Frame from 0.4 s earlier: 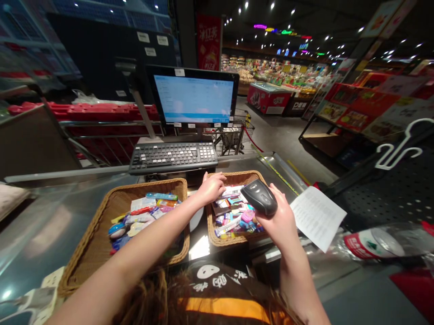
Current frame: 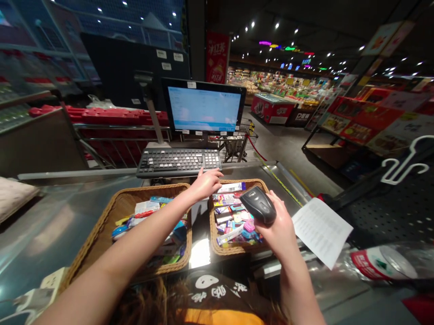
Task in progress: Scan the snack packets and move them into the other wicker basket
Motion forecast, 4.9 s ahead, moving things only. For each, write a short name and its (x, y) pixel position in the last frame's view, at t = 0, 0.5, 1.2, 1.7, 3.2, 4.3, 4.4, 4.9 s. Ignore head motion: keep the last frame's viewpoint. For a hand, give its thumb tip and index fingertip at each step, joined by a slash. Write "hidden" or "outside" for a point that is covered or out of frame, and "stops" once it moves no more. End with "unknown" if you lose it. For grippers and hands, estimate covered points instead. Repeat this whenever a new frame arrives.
black handheld barcode scanner: (258, 205) (232, 198) (214, 203) (206, 207) (182, 218) (267, 202) (271, 202) (277, 202)
long white and purple packet: (231, 188) (205, 174) (188, 173) (178, 178) (161, 209) (157, 206) stops
left hand: (220, 185)/(218, 191) (195, 173)/(192, 180) (174, 172)/(171, 179) (164, 179)/(163, 186) (156, 200)/(159, 202) (245, 234)/(252, 211) (248, 235)/(254, 214) (250, 237)/(255, 223)
right hand: (258, 218)/(261, 197) (236, 212)/(231, 193) (217, 217)/(212, 197) (209, 222)/(205, 201) (186, 232)/(178, 215) (265, 217)/(269, 194) (269, 217)/(273, 195) (275, 215)/(279, 195)

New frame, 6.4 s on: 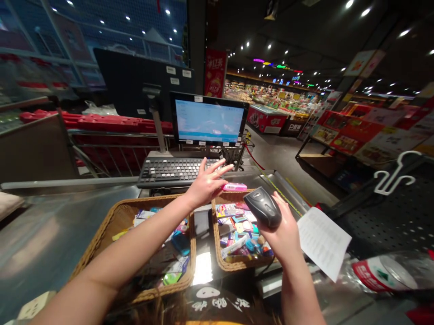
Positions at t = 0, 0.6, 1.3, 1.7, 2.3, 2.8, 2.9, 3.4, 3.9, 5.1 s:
black handheld barcode scanner: (263, 207) (241, 207) (214, 212) (204, 216) (187, 222) (166, 234) (163, 237) (155, 246) (172, 243) (287, 217)
bright pink oblong candy case: (235, 188) (212, 180) (189, 183) (180, 186) (164, 198) (144, 218) (140, 225) (121, 256) (112, 267) (112, 267)
left hand: (224, 187)/(226, 187) (202, 180)/(205, 179) (176, 183)/(180, 181) (165, 187)/(170, 185) (147, 202)/(153, 198) (128, 224)/(135, 220) (125, 229)/(131, 226) (104, 260)/(109, 259) (131, 243)/(136, 236) (240, 238)/(244, 222)
right hand: (262, 219)/(265, 199) (244, 221)/(240, 200) (219, 228)/(212, 209) (210, 233)/(201, 212) (190, 239)/(183, 218) (171, 251)/(163, 234) (169, 253)/(161, 236) (163, 262)/(153, 244) (179, 261)/(169, 241) (283, 231)/(289, 209)

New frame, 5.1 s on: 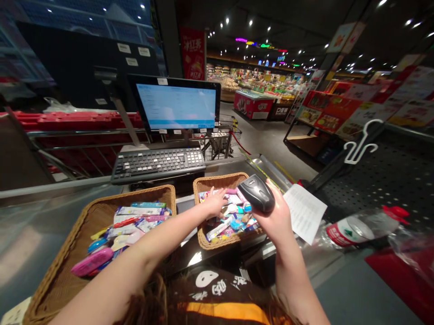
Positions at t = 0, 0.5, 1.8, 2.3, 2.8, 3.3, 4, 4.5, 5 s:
black handheld barcode scanner: (256, 193) (254, 190) (248, 183) (205, 194) (161, 211) (139, 223) (134, 228) (133, 231) (136, 232)
pale pink and cream candy packet: hidden hidden (219, 173) (185, 167) (145, 173) (128, 183) (119, 193) (121, 235) (119, 249)
left hand: (224, 220)/(228, 205) (231, 222)/(226, 210) (209, 181)/(208, 170) (170, 177)/(169, 166) (128, 184)/(127, 172) (111, 192)/(111, 179) (101, 205)/(100, 194) (109, 248)/(111, 234) (98, 288)/(114, 261)
right hand: (254, 206)/(258, 186) (252, 202)/(256, 183) (242, 194)/(251, 171) (205, 208)/(204, 183) (167, 226)/(157, 205) (147, 237)/(133, 217) (141, 246)/(129, 223) (139, 249)/(129, 226) (141, 250)/(131, 228)

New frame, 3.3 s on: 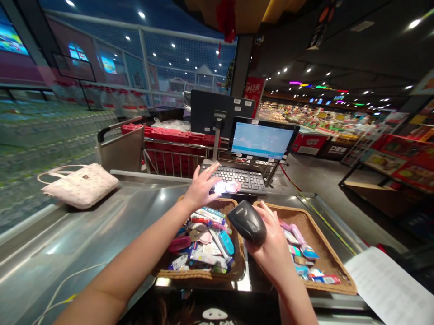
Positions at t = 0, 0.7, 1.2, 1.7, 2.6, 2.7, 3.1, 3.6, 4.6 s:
black handheld barcode scanner: (248, 222) (241, 225) (241, 227) (240, 228) (335, 229) (339, 228) (340, 224) (336, 218) (338, 218)
pale pink and cream candy packet: (227, 188) (218, 194) (206, 227) (202, 237) hidden hidden hidden hidden hidden
large flat colorful snack packet: (278, 221) (278, 221) (278, 221) (278, 221) (278, 221) (278, 221) (278, 221) (283, 219) (288, 202)
left hand: (219, 192)/(221, 182) (209, 199)/(210, 191) (201, 233)/(202, 223) (188, 263)/(199, 247) (267, 229)/(266, 217) (269, 227)/(268, 216) (272, 227)/(275, 218) (270, 224)/(274, 216) (273, 209)/(276, 197)
right hand: (251, 236)/(246, 216) (244, 241)/(240, 219) (243, 243)/(239, 221) (243, 245)/(238, 223) (329, 241)/(338, 218) (335, 240)/(342, 218) (335, 236)/(345, 216) (330, 227)/(339, 210) (329, 224)/(342, 210)

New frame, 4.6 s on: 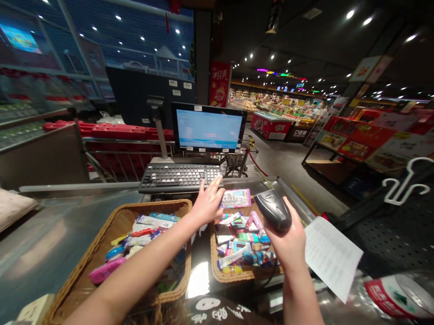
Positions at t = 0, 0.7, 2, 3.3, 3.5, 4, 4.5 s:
black handheld barcode scanner: (273, 210) (234, 214) (199, 224) (227, 224) (254, 222) (287, 220) (294, 216)
large flat colorful snack packet: (233, 199) (195, 185) (161, 212) (129, 244) stops
left hand: (221, 207)/(224, 193) (177, 196)/(182, 178) (143, 227)/(148, 207) (177, 232)/(180, 220) (200, 227)/(201, 214) (249, 231)/(246, 217) (253, 227)/(254, 217)
right hand: (264, 219)/(277, 201) (231, 228)/(236, 203) (199, 242)/(198, 219) (224, 238)/(229, 217) (246, 234)/(258, 214) (278, 228)/(293, 211) (286, 224)/(297, 209)

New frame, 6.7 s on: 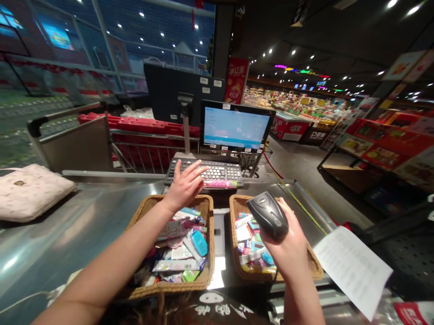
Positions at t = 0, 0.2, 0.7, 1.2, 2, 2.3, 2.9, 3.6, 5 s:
black handheld barcode scanner: (268, 215) (254, 218) (235, 222) (231, 226) (231, 228) (231, 230) (237, 232) (308, 242) (337, 232)
pink candy tube with green end: (220, 184) (207, 183) (192, 186) (188, 187) (180, 205) (186, 215) hidden hidden hidden
left hand: (203, 183)/(203, 185) (190, 184)/(189, 186) (174, 187)/(174, 188) (168, 188)/(171, 189) (166, 206)/(168, 206) (173, 217)/(174, 216) (206, 235)/(201, 230) (237, 224)/(238, 209) (259, 233)/(257, 221)
right hand: (265, 227)/(269, 205) (253, 232)/(254, 209) (236, 237)/(234, 215) (233, 241)/(231, 218) (233, 244)/(229, 223) (233, 247)/(230, 224) (239, 250)/(237, 227) (294, 251)/(315, 227) (326, 238)/(341, 222)

